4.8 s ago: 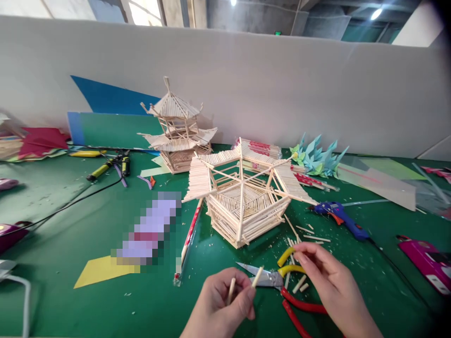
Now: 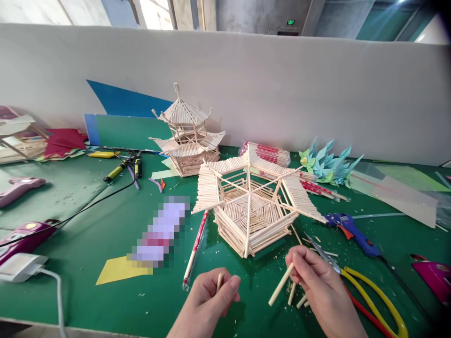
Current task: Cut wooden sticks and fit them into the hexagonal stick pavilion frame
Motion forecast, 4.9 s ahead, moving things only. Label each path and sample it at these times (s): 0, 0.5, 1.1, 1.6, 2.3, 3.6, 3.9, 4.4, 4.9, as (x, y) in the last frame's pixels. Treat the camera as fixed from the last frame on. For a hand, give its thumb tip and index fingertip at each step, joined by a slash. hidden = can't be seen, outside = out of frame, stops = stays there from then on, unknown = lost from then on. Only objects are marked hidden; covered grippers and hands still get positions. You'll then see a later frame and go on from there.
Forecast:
short wooden stick: (281, 284) (253, 258) (253, 253) (248, 262) (243, 258) stops
longer wooden stick: (219, 284) (219, 272) (204, 279) (178, 305) hidden hidden hidden hidden hidden
left hand: (243, 274)/(235, 304) (227, 269)/(233, 255) (227, 269)/(233, 261) (256, 264)/(254, 282) (252, 254)/(241, 269) (248, 253)/(242, 269) (245, 250)/(246, 270) (250, 254)/(248, 274) (251, 253)/(246, 273)
right hand: (293, 255)/(287, 263) (263, 230)/(259, 243) (262, 228)/(260, 241) (250, 229)/(249, 245) (267, 236)/(250, 227) (254, 228)/(249, 229) stops

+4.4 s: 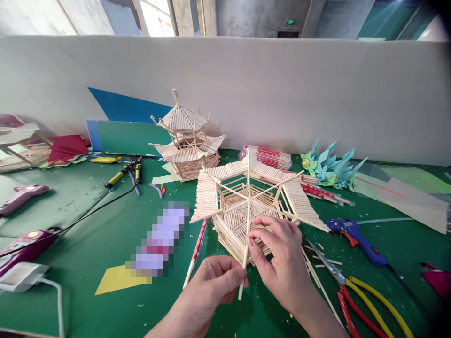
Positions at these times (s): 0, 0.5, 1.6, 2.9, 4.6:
right hand: (254, 240)/(248, 241) (254, 240)/(248, 240) (372, 293)/(372, 290) (367, 293)/(364, 290) (359, 242)/(358, 237)

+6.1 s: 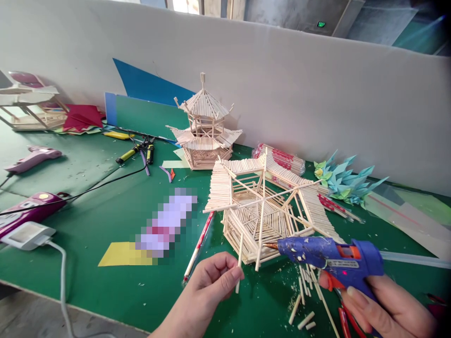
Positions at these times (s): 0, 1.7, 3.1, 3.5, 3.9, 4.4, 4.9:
short wooden stick: (240, 263) (237, 266) (241, 268) (242, 263) (248, 272) (252, 266) (255, 265)
left hand: (244, 264)/(238, 284) (243, 266)/(236, 284) (246, 270)/(239, 288) (247, 265)/(239, 286) (254, 273)/(245, 295) (261, 267)/(249, 284) (261, 263)/(251, 281)

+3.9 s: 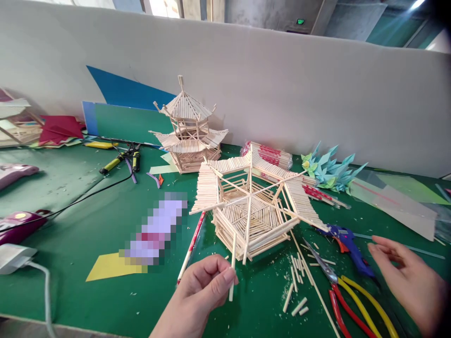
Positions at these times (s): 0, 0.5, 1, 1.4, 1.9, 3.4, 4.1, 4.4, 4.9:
short wooden stick: (233, 268) (237, 261) (240, 259) (241, 261) (242, 261) stops
left hand: (237, 267)/(230, 290) (244, 261)/(234, 278) (245, 257)/(237, 275) (246, 259)/(236, 277) (249, 258)/(238, 278) (251, 262)/(239, 280) (254, 261)/(238, 278) stops

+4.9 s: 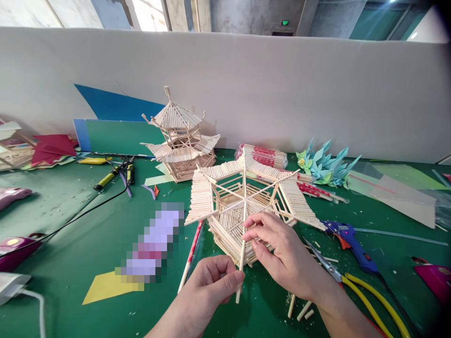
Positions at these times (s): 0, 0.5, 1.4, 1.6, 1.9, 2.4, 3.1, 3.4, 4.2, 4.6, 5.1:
left hand: (250, 269)/(235, 290) (248, 270)/(234, 291) (249, 270)/(235, 291) (246, 272)/(235, 299) (241, 296)/(238, 313) (238, 295)/(239, 313) (242, 309)/(231, 294) (237, 309)/(242, 282) (238, 305)/(245, 283) (238, 320)/(240, 277) (234, 312)/(244, 277)

